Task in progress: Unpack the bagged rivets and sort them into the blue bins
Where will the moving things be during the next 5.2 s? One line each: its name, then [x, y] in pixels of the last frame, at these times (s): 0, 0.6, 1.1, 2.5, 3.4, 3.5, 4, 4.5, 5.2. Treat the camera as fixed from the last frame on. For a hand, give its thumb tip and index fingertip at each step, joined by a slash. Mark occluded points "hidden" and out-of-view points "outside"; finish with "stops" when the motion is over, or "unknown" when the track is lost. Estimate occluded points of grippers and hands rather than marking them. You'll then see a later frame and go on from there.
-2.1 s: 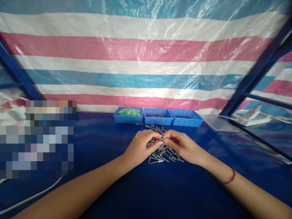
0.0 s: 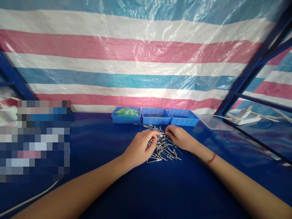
silver rivet: hidden hidden [166, 136] [158, 135] [155, 116] hidden hidden hidden hidden
left hand: [155, 140]/[161, 135] [155, 140]/[161, 136] [156, 141]/[161, 137] [154, 135]/[156, 137] [146, 131]/[155, 129] [146, 132]/[155, 130] [149, 136]/[154, 132] [144, 138]/[151, 132] [143, 137]/[152, 132]
right hand: [167, 132]/[166, 135] [167, 134]/[165, 138] [169, 137]/[166, 140] [161, 138]/[160, 136] [158, 117]/[156, 118] [161, 127]/[155, 128] [167, 141]/[158, 140] [173, 139]/[165, 138] [167, 138]/[167, 140]

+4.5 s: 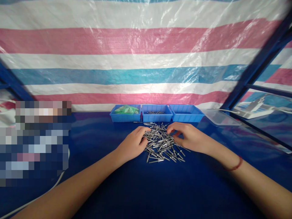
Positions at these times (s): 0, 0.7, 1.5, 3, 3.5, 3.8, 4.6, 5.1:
silver rivet: hidden hidden [165, 128] [159, 137] [160, 137] [160, 136] hidden hidden
left hand: [144, 137]/[152, 131] [144, 136]/[152, 130] [145, 136]/[154, 131] [160, 139]/[159, 142] [159, 140]/[158, 140] [158, 139]/[157, 139] [155, 136]/[157, 131] [145, 128]/[149, 128]
right hand: [175, 137]/[167, 136] [169, 136]/[169, 139] [166, 130]/[166, 133] [160, 138]/[162, 138] [165, 141]/[157, 138] [165, 138]/[159, 136] [171, 116]/[168, 118] [174, 131]/[169, 131]

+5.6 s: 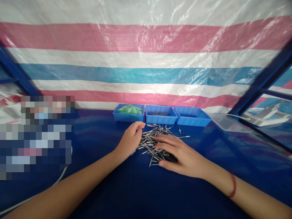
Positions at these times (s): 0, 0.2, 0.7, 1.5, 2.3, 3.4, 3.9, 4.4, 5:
pile of silver rivets: [158, 144] [157, 143] [156, 141] [166, 143] stops
silver rivet: hidden hidden hidden hidden hidden hidden [175, 156] [178, 150] [170, 146]
left hand: [140, 127]/[145, 126] [140, 125]/[145, 126] [142, 126]/[146, 126] [142, 125]/[146, 125] [134, 115]/[141, 120] [136, 117]/[142, 121] [137, 117]/[143, 121] [136, 118]/[143, 121] [168, 148]/[168, 148]
right hand: [161, 164]/[155, 150] [164, 154]/[160, 148] [164, 152]/[162, 151] [190, 141]/[185, 134] [188, 143]/[184, 145] [185, 153]/[182, 157] [180, 157]/[178, 162] [184, 154]/[183, 158] [172, 149]/[173, 150]

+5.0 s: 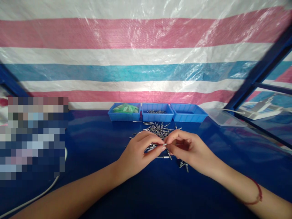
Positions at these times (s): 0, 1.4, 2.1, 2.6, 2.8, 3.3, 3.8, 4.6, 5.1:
silver rivet: [165, 144] [166, 107] hidden hidden hidden hidden hidden hidden hidden
silver rivet: hidden hidden hidden [172, 129] [172, 129] [165, 130] [156, 127] [156, 139] hidden
left hand: [163, 147]/[164, 146] [152, 136]/[157, 128] [151, 147]/[157, 143] [142, 132]/[146, 122] [142, 132]/[145, 121] [160, 142]/[161, 136] [153, 128]/[155, 125] [152, 138]/[153, 137] [153, 141]/[157, 136]
right hand: [167, 148]/[168, 148] [167, 107]/[168, 110] [166, 146]/[161, 140] [174, 132]/[172, 132] [175, 131]/[172, 130] [167, 131]/[163, 131] [157, 131]/[153, 134] [159, 142]/[156, 143] [184, 111]/[181, 112]

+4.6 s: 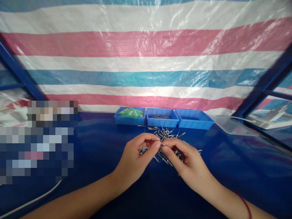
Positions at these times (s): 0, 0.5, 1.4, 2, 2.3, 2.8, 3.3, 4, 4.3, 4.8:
silver rivet: hidden hidden [157, 162] [162, 151] [163, 153] [164, 151] [164, 150] [196, 114] hidden hidden
left hand: [158, 144]/[159, 142] [159, 147]/[162, 142] [156, 160]/[156, 161] [162, 153]/[162, 153] [165, 154]/[161, 157] [163, 153]/[162, 155] [159, 150]/[159, 150] [151, 138]/[155, 134] [147, 140]/[154, 135] [150, 136]/[152, 139]
right hand: [165, 148]/[161, 149] [190, 117]/[188, 119] [173, 140]/[170, 142] [163, 153]/[161, 156] [157, 161]/[156, 167] [160, 156]/[156, 165] [164, 150]/[162, 154] [196, 115]/[194, 116] [195, 118]/[196, 115] [168, 142]/[164, 142]

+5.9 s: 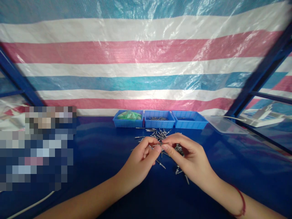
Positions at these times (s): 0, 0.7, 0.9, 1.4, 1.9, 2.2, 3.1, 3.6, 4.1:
silver rivet: [161, 144] [190, 117] hidden hidden hidden hidden hidden hidden hidden
silver rivet: hidden hidden hidden [142, 133] [158, 147] [159, 146] [158, 143] [191, 120] hidden
left hand: [160, 146]/[160, 148] [148, 140]/[150, 138] [140, 137]/[144, 136] [139, 134]/[139, 137] [158, 147]/[162, 157] [161, 149]/[164, 150] [156, 145]/[155, 141] [147, 142]/[153, 141] [158, 163]/[159, 158]
right hand: [164, 147]/[163, 145] [189, 117]/[188, 121] [195, 117]/[195, 118] [176, 129]/[174, 130] [161, 149]/[160, 148] [161, 148]/[162, 148] [162, 143]/[161, 146] [192, 118]/[193, 121] [178, 125]/[175, 129]

